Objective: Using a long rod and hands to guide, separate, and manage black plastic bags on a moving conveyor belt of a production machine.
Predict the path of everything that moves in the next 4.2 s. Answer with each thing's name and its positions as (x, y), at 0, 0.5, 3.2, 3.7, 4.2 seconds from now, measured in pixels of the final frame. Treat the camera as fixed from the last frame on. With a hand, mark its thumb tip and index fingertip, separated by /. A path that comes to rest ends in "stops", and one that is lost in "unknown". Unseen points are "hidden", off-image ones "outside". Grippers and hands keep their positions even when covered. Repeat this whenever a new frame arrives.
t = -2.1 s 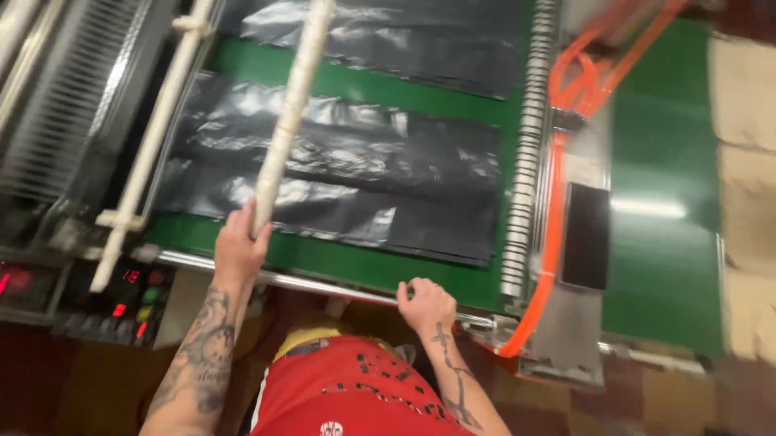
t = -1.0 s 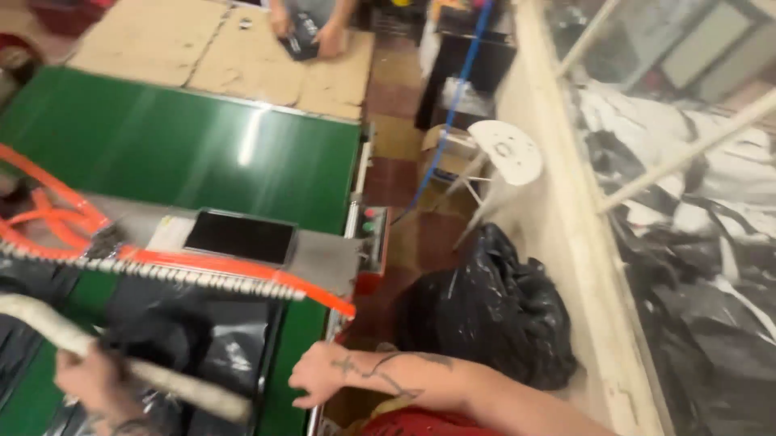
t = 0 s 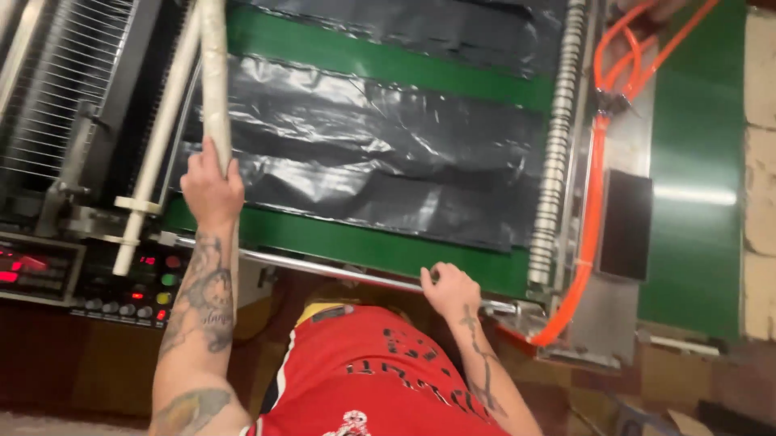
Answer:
long cream-colored wrapped rod: (217, 127) (400, 68) hidden hidden hidden
left hand: (236, 163)/(209, 138) (401, 88)/(391, 67) unknown

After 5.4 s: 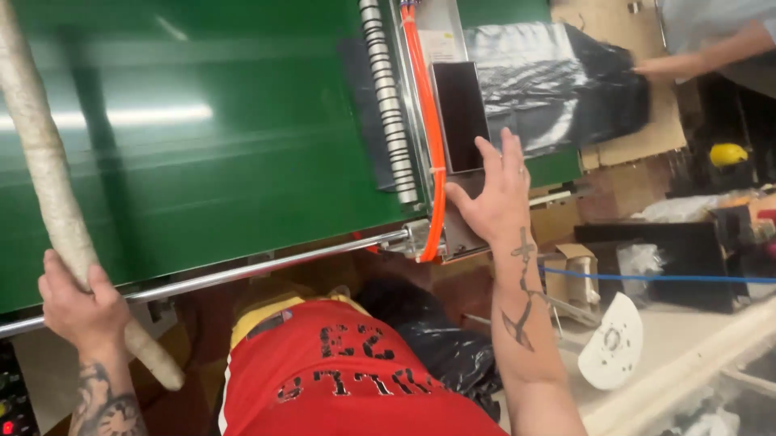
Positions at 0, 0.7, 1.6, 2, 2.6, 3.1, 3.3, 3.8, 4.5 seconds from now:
long cream-colored wrapped rod: (63, 218) (84, 80) (171, 216) (162, 214) outside (274, 18) outside (9, 216) (8, 48)
left hand: (96, 270)/(49, 251) (136, 75)/(114, 67) (201, 262)/(165, 247) (187, 243)/(157, 230) outside (272, 24)/(269, 8) outside (81, 261)/(22, 256) (54, 91)/(10, 69)
right hand: (445, 183)/(480, 139) (450, 178)/(489, 131) (470, 245)/(460, 244) (488, 227)/(474, 226) (489, 221)/(471, 231) (481, 232)/(467, 229) (476, 231)/(463, 231) (476, 221)/(462, 223) (486, 215)/(473, 210)

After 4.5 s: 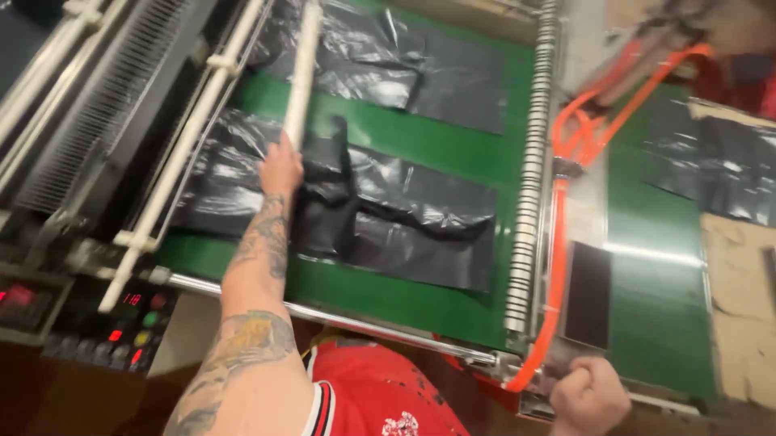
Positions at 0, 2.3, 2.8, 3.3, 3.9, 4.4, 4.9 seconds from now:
long cream-colored wrapped rod: (293, 127) (392, 200) (231, 180) (298, 114) (417, 180) (260, 211) (255, 129)
left hand: (299, 155)/(286, 137) (381, 221)/(383, 198) (241, 224)/(223, 202) (303, 147)/(293, 125) (412, 192)/(415, 174) (265, 254)/(248, 231) (265, 160)/(251, 137)
right hand: (585, 378)/(571, 365) (584, 372)/(599, 385) unknown

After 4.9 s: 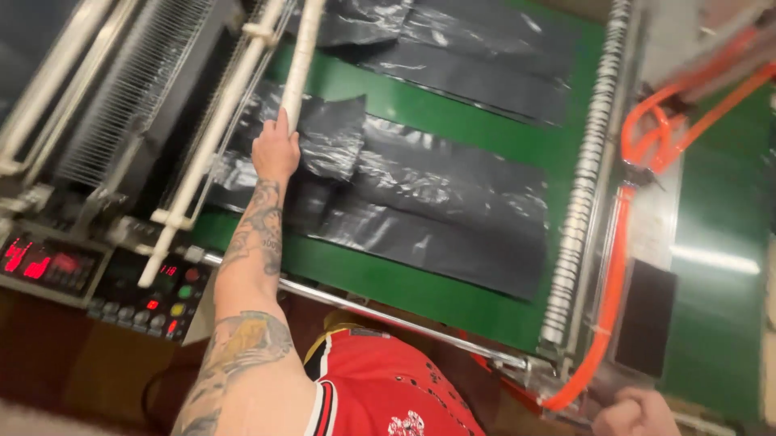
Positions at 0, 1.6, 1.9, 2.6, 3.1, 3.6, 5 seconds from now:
long cream-colored wrapped rod: (291, 103) (272, 105) (409, 126) (418, 199) (320, 106) (417, 129) (282, 80)
left hand: (300, 136)/(286, 110) (275, 139)/(261, 110) (411, 137)/(403, 126) (393, 210)/(366, 183) (327, 133)/(316, 113) (418, 143)/(408, 130) (289, 111)/(271, 83)

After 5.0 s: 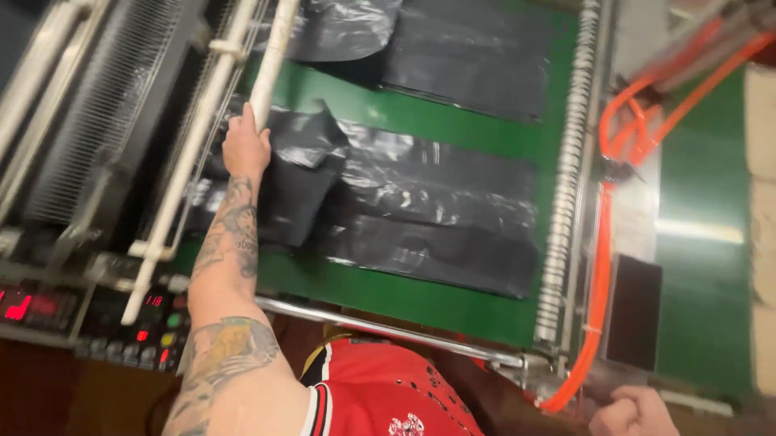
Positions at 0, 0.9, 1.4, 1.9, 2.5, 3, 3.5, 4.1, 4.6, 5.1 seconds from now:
long cream-colored wrapped rod: (261, 101) (373, 225) (226, 163) (382, 126) (396, 199) (236, 204) (292, 120) (377, 220) (415, 279) (346, 269)
left hand: (271, 132)/(250, 104) (364, 262)/(357, 232) (243, 201)/(214, 178) (387, 132)/(378, 117) (384, 227)/(379, 201) (254, 233)/(222, 217) (294, 134)/(291, 125) (384, 260)/(367, 206) (239, 376)/(207, 348) (251, 249)/(228, 228)
right hand: (622, 411)/(610, 398) (616, 404)/(597, 396) (621, 384)/(634, 408) (623, 410)/(608, 395) (610, 397)/(593, 385) (619, 393)/(603, 387) unknown

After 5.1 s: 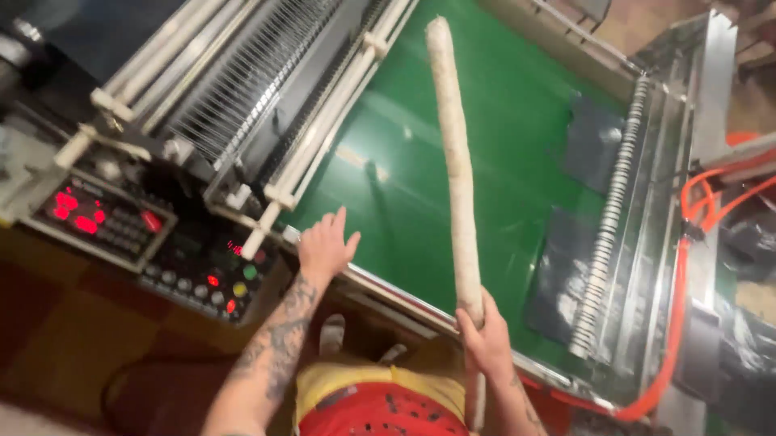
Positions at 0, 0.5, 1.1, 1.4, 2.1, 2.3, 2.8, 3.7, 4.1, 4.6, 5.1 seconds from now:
long cream-colored wrapped rod: (467, 272) (407, 147) (590, 215) (565, 247) (479, 188) (431, 163) (398, 143) (547, 207) (442, 152) (427, 145) (531, 226)
left hand: (362, 235)/(342, 210) (356, 223)/(341, 213) (351, 231)/(342, 224) (347, 240)/(337, 233) (348, 234)/(336, 232) (347, 233)/(336, 232) (346, 232)/(336, 232) (345, 232)/(336, 231) (344, 232)/(334, 230) (339, 233)/(330, 232) (421, 234)/(407, 213)
right hand: (462, 311)/(472, 288) (403, 164)/(422, 144) (577, 215)/(601, 209) (545, 269)/(576, 257) (466, 225)/(489, 195) (424, 192)/(443, 156) (395, 163)/(412, 138) (530, 224)/(557, 209) (437, 174)/(456, 144) (415, 158)/(435, 143) (498, 258)/(529, 236)

